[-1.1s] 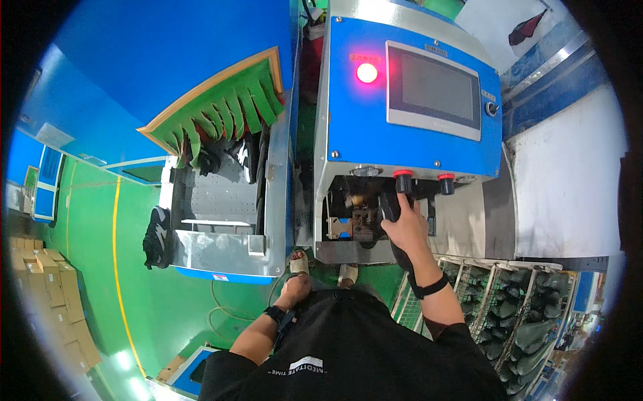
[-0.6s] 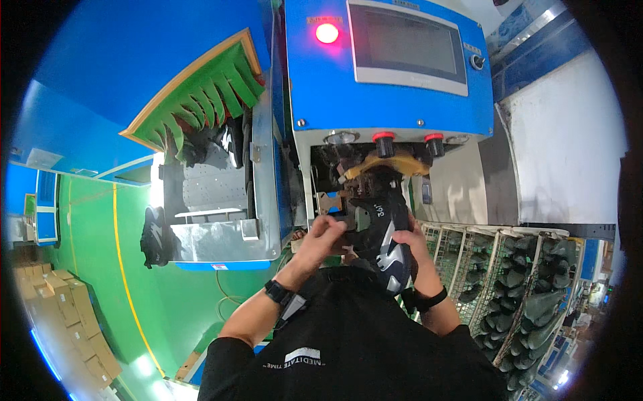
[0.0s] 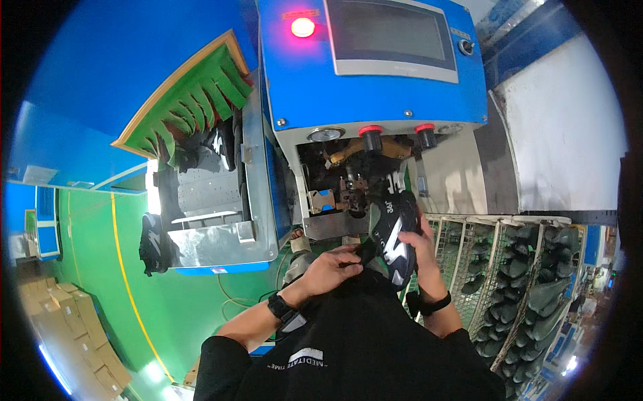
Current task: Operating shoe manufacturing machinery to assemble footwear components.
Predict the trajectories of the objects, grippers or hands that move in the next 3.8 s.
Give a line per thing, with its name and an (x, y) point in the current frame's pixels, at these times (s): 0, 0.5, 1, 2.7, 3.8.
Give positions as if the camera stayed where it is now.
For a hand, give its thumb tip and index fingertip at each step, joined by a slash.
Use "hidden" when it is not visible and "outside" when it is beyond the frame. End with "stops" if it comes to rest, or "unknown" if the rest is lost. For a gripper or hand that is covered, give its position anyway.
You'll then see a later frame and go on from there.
black sneaker with white logo: (396, 237) (375, 200) (369, 192) (375, 275) (187, 237)
green plastic shoe last: (375, 219) hidden hidden (453, 309) hidden
left hand: (360, 268)/(357, 259) (327, 243)/(331, 246) (312, 239)/(316, 244) (356, 269)/(348, 263) (199, 242)/(194, 243)
right hand: (402, 236)/(405, 203) (370, 201)/(375, 160) (368, 190)/(381, 155) (444, 317)/(451, 313) (297, 130)/(328, 77)

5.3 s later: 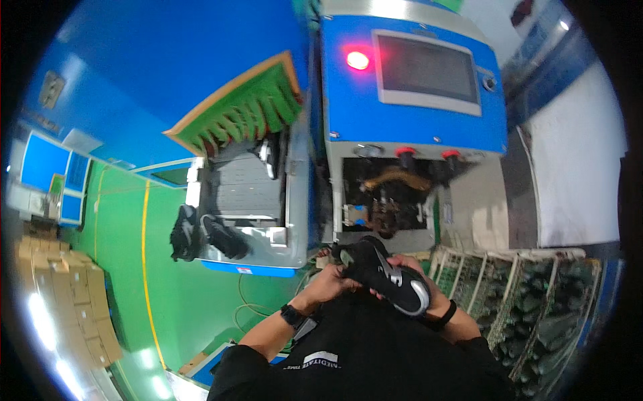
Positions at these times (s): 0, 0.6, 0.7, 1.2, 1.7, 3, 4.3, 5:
black sneaker with white logo: (224, 237) (224, 237) (224, 237) (224, 237) (224, 237) (224, 237) (245, 335) outside
black sneaker with white logo: (387, 277) (419, 229) (409, 222) (399, 214) (404, 261) (386, 292) (240, 352) outside
green plastic shoe last: (348, 259) hidden hidden hidden (409, 213) hidden hidden hidden
left hand: (360, 290)/(359, 280) (374, 254)/(375, 261) (372, 249)/(373, 256) (367, 239)/(370, 243) (378, 253)/(384, 272) (376, 295)/(363, 294) (257, 357)/(252, 357) (259, 390)/(264, 388)
right hand: (404, 264)/(388, 264) (416, 231)/(433, 193) (407, 229)/(419, 189) (401, 212)/(419, 183) (397, 288)/(410, 264) (425, 374)/(427, 372) (387, 250)/(385, 235) (385, 259)/(379, 243)

